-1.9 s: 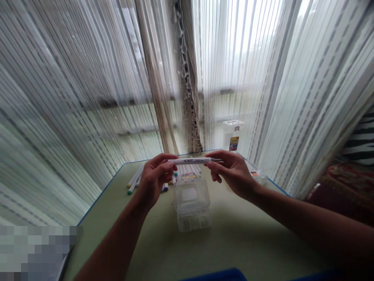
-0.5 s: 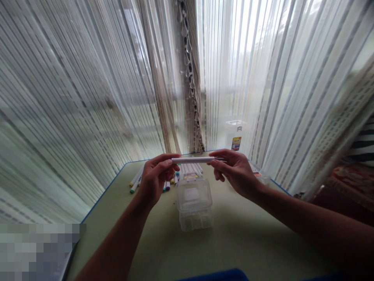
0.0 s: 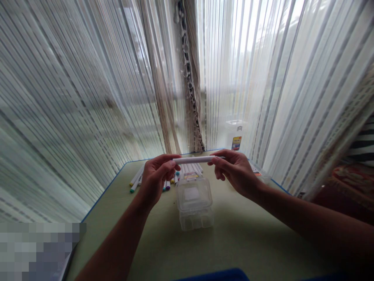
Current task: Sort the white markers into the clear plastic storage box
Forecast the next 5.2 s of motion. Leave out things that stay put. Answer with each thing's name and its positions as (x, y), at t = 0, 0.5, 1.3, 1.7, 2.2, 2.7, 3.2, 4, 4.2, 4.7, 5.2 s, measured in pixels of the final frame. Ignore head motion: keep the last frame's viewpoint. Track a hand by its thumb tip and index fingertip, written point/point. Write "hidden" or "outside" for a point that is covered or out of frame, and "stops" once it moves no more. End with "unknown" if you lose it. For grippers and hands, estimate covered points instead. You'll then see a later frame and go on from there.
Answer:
left hand: (176, 163)/(180, 159) (182, 166)/(179, 166) (185, 167)/(177, 169) (179, 163)/(180, 163) (176, 163)/(180, 158) (176, 163)/(180, 160) (180, 163)/(180, 162) (183, 164)/(180, 163) (183, 163)/(180, 162) (181, 161)/(181, 159) (177, 162)/(182, 158)
right hand: (212, 160)/(210, 158) (211, 163)/(210, 162) (208, 167)/(208, 160) (210, 164)/(209, 160) (211, 161)/(210, 156) (212, 159)/(211, 159) (210, 163)/(209, 159) (208, 164)/(207, 159) (210, 162)/(208, 158) (213, 158)/(210, 157) (214, 154)/(213, 159)

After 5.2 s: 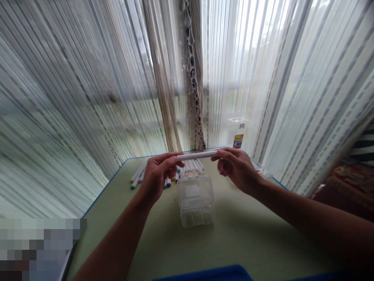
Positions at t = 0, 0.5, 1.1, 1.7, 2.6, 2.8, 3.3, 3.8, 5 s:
white marker with blue end: (198, 155) (199, 157) (197, 162) (197, 162) (198, 160) (198, 162) (196, 165) (195, 162) (196, 161)
left hand: (179, 159)/(183, 155) (182, 161)/(184, 158) (187, 167)/(183, 167) (180, 161)/(183, 164) (183, 163)/(185, 164) (183, 163)/(183, 167) (187, 165)/(186, 165) (181, 162)/(184, 161) (183, 162)/(184, 160)
right hand: (216, 151)/(215, 156) (216, 153)/(215, 156) (213, 160)/(212, 161) (212, 159)/(212, 161) (212, 155)/(214, 164) (212, 156)/(214, 165) (209, 159)/(208, 163) (206, 163)/(207, 164) (207, 163)/(207, 161)

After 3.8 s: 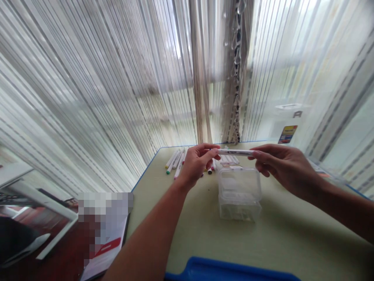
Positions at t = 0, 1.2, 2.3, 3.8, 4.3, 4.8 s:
left hand: (220, 151)/(221, 151) (221, 151)/(221, 149) (211, 147)/(217, 143) (216, 148)/(219, 144) (216, 156)/(226, 143) (216, 156)/(225, 143)

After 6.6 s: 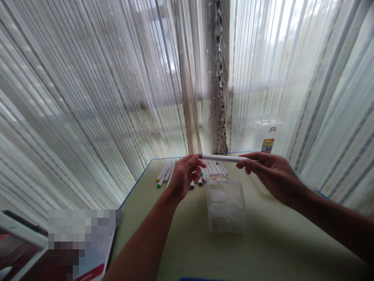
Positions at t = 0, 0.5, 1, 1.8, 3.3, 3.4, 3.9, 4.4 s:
white marker with blue end: (225, 158) (230, 162) (231, 167) (235, 185) (220, 208) (218, 208) (214, 204) (211, 199)
left hand: (198, 157)/(203, 158) (193, 157)/(200, 162) (192, 157)/(199, 161) (194, 158)/(198, 160) (210, 174)/(216, 177) stops
right hand: (241, 163)/(238, 159) (247, 164)/(242, 159) (246, 168)/(243, 162) (255, 191)/(255, 179) (217, 215)/(215, 212) (215, 216)/(212, 211) (213, 215)/(211, 203) (225, 218)/(218, 210)

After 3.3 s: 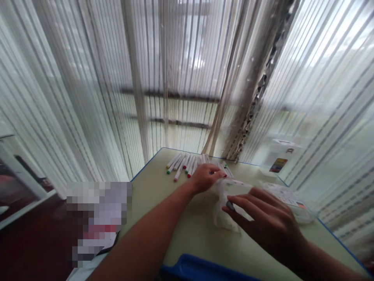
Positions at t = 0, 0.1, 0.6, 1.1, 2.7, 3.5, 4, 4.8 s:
white marker with blue end: (230, 205) (227, 205) (223, 200) (225, 195) stops
white marker with yellow end: (174, 161) (174, 161) (174, 161) (174, 161) (174, 161) hidden hidden (232, 143)
left hand: (225, 173)/(227, 178) (224, 173)/(227, 178) (225, 173)/(227, 179) (224, 173)/(226, 177) (224, 173)/(227, 177) (172, 159)/(171, 158) unknown
right hand: (230, 209)/(230, 205) (227, 209)/(226, 204) (226, 209)/(224, 198) (239, 213)/(233, 205) (263, 190)/(250, 185) (261, 177)/(247, 178) (261, 178)/(247, 179) (278, 170)/(264, 164)

